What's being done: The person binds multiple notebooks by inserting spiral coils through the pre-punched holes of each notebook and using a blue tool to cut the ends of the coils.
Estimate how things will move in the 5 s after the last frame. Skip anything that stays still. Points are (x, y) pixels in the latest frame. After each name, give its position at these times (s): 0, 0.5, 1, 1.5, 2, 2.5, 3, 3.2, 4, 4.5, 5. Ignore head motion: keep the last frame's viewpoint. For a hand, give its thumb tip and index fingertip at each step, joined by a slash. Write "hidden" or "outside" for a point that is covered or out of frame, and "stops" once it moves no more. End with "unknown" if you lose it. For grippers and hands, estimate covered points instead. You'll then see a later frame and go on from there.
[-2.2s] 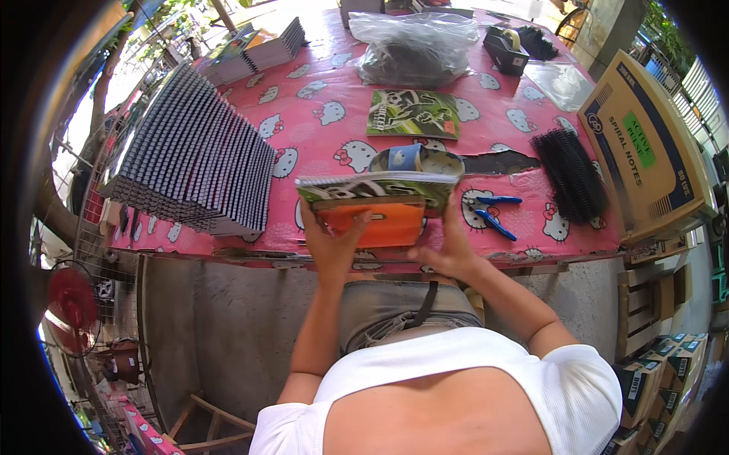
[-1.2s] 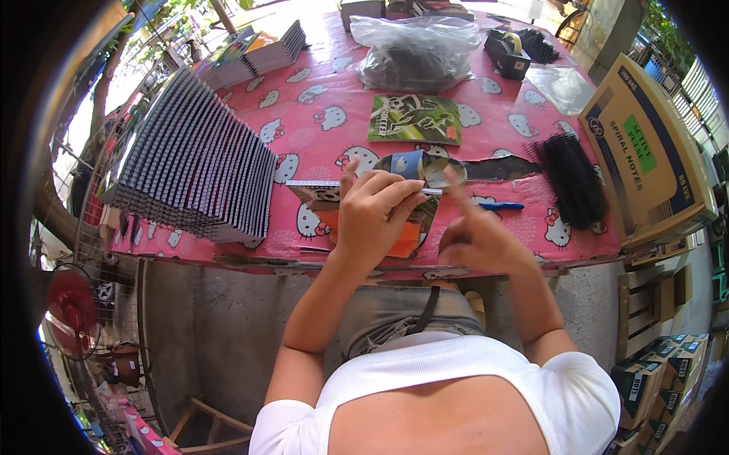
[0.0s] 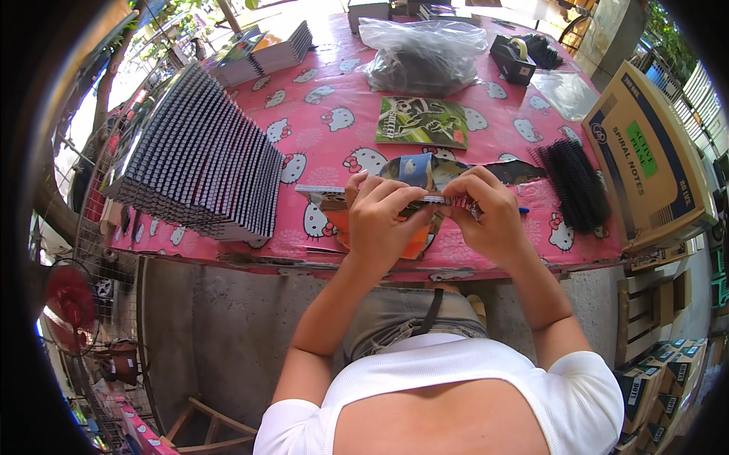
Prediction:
green soccer-cover notebook: (369, 201) (366, 202) (366, 205) (372, 207) (383, 202) (384, 205) (380, 198) (381, 198) (375, 198) (375, 205) (394, 203)
blue and beige slipper: (426, 172) (426, 172) (426, 172) (442, 141) (488, 140) (404, 161) (376, 152) (375, 153) (400, 164) (412, 169) (412, 169)
black spiral coil: (465, 204) (456, 204) (446, 209) (455, 202) (455, 202) (455, 202) (455, 202) (408, 188) (392, 182) (408, 185) (426, 185)
left hand: (430, 209)/(421, 195) (429, 210)/(421, 197) (424, 209)/(411, 177) (404, 209)/(390, 193) (381, 199)/(361, 184) (361, 194)/(334, 176) (338, 189)/(314, 171) (324, 196)/(307, 177) (333, 190)/(324, 165) (334, 193)/(325, 168) (313, 187)/(320, 171)
right hand: (444, 209)/(450, 194) (438, 208)/(443, 192) (437, 203)/(440, 193) (457, 176)/(456, 153) (449, 175)/(438, 150) (414, 170)/(391, 142) (388, 170)/(365, 142) (397, 166)/(379, 143) (374, 170)/(376, 157) (354, 189)/(349, 177) (339, 192)/(336, 173)

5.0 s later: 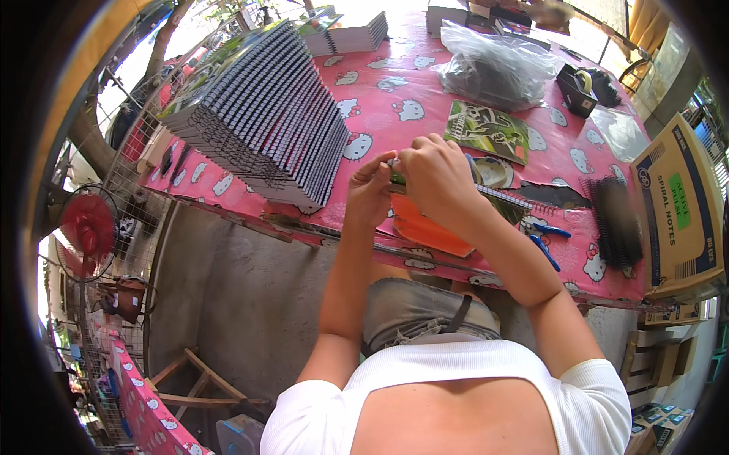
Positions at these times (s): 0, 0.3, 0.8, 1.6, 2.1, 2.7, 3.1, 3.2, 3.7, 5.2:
green soccer-cover notebook: (461, 197) (461, 199) (403, 140) (434, 189) (397, 134) (211, 77) (214, 66) stops
green soccer-cover notebook: (487, 131) (487, 131) (487, 131) (487, 131) (487, 131) (487, 131) (487, 131) (501, 127) (490, 183) (476, 192)
blue-handled cutting pliers: (543, 238) (543, 238) (540, 241) (483, 272) (539, 244) stops
black spiral coil: (484, 190) (482, 192) (400, 136) (478, 204) hidden hidden hidden hidden hidden hidden
left hand: (380, 167)/(390, 154) (381, 167)/(392, 156) (367, 193)/(354, 186) (459, 239)/(463, 232) (322, 168)/(293, 145) (138, 116)/(147, 122) (310, 194)/(266, 154) (408, 157)/(373, 124) (420, 173)/(414, 150) (505, 204)/(504, 188)
right hand: (407, 177)/(407, 159) (406, 179)/(405, 161) (540, 248)/(558, 222) (499, 272)/(487, 260) (446, 91)/(422, 50) (278, 26)/outside (516, 142)/(537, 138) (528, 140)/(545, 136) (507, 214)/(537, 193) (537, 213)/(538, 198)

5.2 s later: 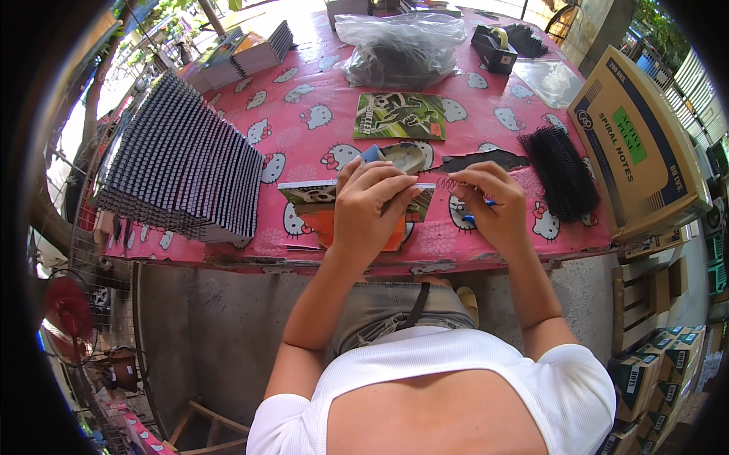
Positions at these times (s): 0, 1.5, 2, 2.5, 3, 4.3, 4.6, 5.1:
green soccer-cover notebook: (355, 196) (361, 201) (358, 198) (372, 196) (358, 196) (325, 201) (229, 157) (131, 123)
blue and beige slipper: (393, 157) (381, 157) (461, 148) (387, 147) (371, 120) (379, 166) stops
blue-handled cutting pliers: (478, 212) (478, 212) (478, 212) (478, 212) (478, 212) (376, 274) (461, 216) (477, 233)
black spiral coil: (458, 185) (429, 195) (429, 195) (429, 195) (429, 195) (375, 201) (208, 117) hidden
left hand: (417, 190)/(413, 174) (400, 199)/(383, 183) (402, 199)/(380, 187) (356, 197)/(325, 184) (312, 195)/(291, 182) (363, 242)/(360, 237) (168, 191)/(158, 212) (90, 176)/(89, 184)
right hand: (459, 190)/(455, 173) (407, 180)/(400, 152) (445, 176)/(430, 139) (402, 159)/(383, 131) (364, 164)/(345, 142) (402, 259)/(395, 251) (465, 222)/(470, 203) (441, 103)/(446, 92)

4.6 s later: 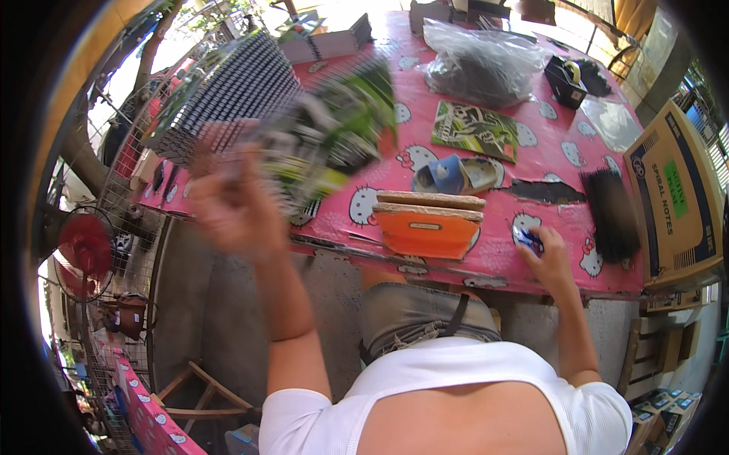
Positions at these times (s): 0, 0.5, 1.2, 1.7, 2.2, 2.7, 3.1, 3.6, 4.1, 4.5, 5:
green soccer-cover notebook: (325, 134) (198, 79) (190, 84) stops
green soccer-cover notebook: (476, 131) (476, 131) (467, 135) (473, 134) (466, 171) (428, 205) (436, 201) (424, 198) (422, 200) (422, 202) (419, 208)
blue-handled cutting pliers: (529, 239) (538, 257) stops
left hand: (243, 154)/(227, 174) (141, 123)/(139, 131) (393, 205)/(369, 165) (443, 195)/(437, 167) (391, 169)/(369, 154) (381, 205)/(340, 175) (414, 199)/(340, 155) (483, 211)/(486, 179) (483, 211)/(478, 192) (476, 214)/(471, 197) (477, 227)/(472, 210)
right hand: (520, 245)/(527, 228) (507, 125)/(513, 115) (500, 140)/(508, 125) (503, 128)/(508, 117) (544, 165)/(560, 146) (476, 244)/(489, 209) (577, 181)/(583, 173) (512, 223)/(512, 206) (497, 218)/(491, 210) (496, 220)/(500, 205) (511, 201)/(499, 195)

